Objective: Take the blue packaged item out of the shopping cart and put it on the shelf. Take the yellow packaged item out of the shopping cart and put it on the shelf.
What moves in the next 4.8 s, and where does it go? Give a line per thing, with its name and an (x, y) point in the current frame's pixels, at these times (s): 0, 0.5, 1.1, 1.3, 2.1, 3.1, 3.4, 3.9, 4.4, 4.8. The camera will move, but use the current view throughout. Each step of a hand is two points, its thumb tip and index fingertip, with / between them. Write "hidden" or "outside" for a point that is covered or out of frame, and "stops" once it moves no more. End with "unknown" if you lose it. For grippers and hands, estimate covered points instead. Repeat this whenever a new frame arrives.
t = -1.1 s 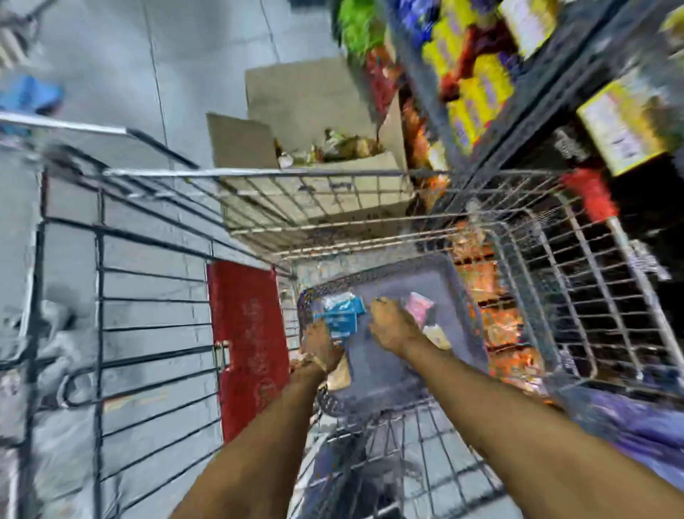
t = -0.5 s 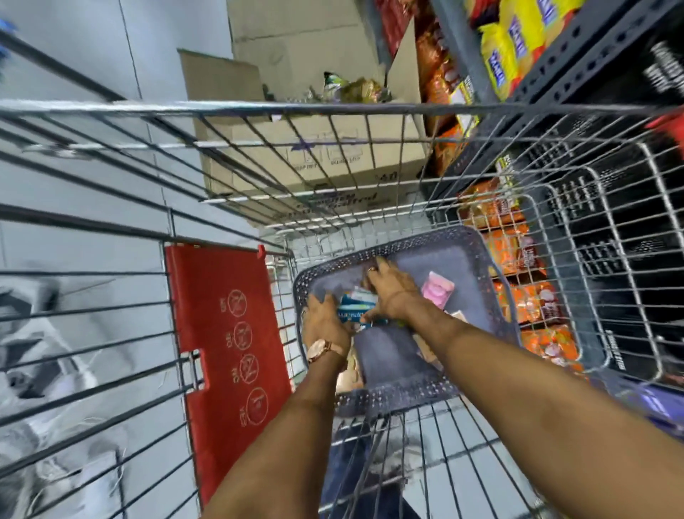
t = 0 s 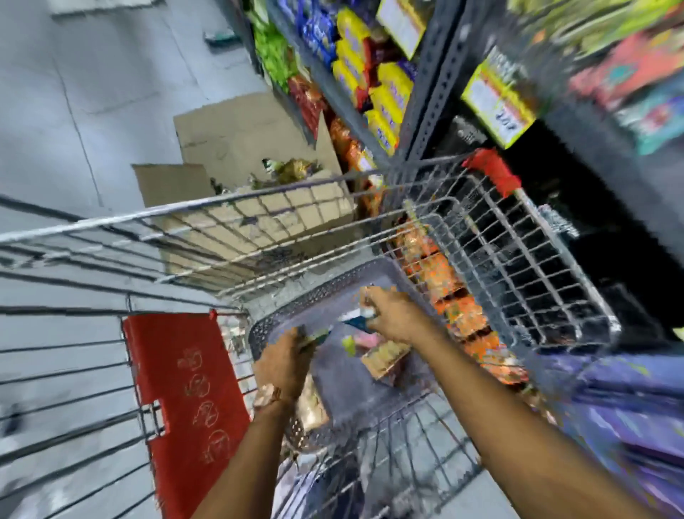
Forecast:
blue striped packet: (315, 339) outside hidden hidden hidden hidden hidden hidden hidden hidden
yellow-orange packet: (310, 406) (310, 406) (310, 406) (310, 406) (310, 406) (301, 387) (320, 363) (448, 307) outside outside
yellow-orange packet: (385, 358) (385, 358) (385, 358) (385, 358) (385, 358) (372, 365) (362, 343) (565, 344) hidden outside
left hand: (320, 342)/(309, 337) outside unknown

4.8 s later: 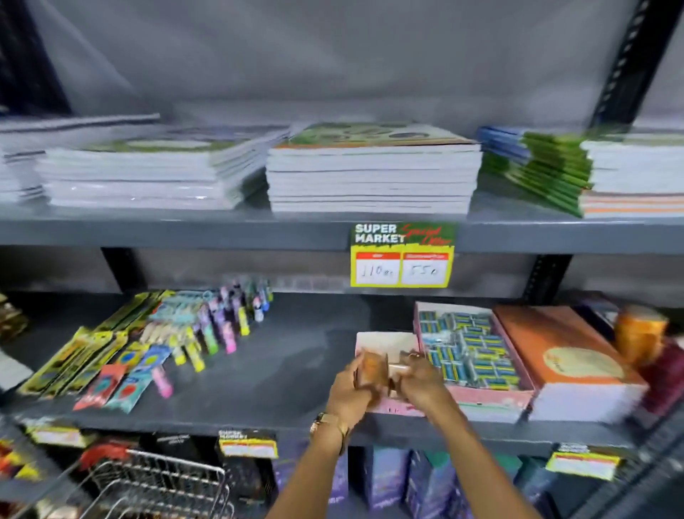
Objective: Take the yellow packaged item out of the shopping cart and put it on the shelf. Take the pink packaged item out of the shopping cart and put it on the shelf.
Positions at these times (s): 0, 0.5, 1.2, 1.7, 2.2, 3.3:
yellow-orange packet: (372, 371) (353, 368) hidden hidden hidden hidden
yellow-orange packet: (401, 371) (387, 363) hidden hidden hidden hidden
pink packet: outside outside outside outside outside (401, 353)
pink packet: outside outside outside outside outside (371, 355)
left hand: (380, 389)/(378, 356) (343, 392)/(353, 357) outside outside outside (371, 381)/(371, 354)
right hand: (395, 383)/(389, 369) (391, 376)/(388, 370) outside outside outside (404, 372)/(401, 367)

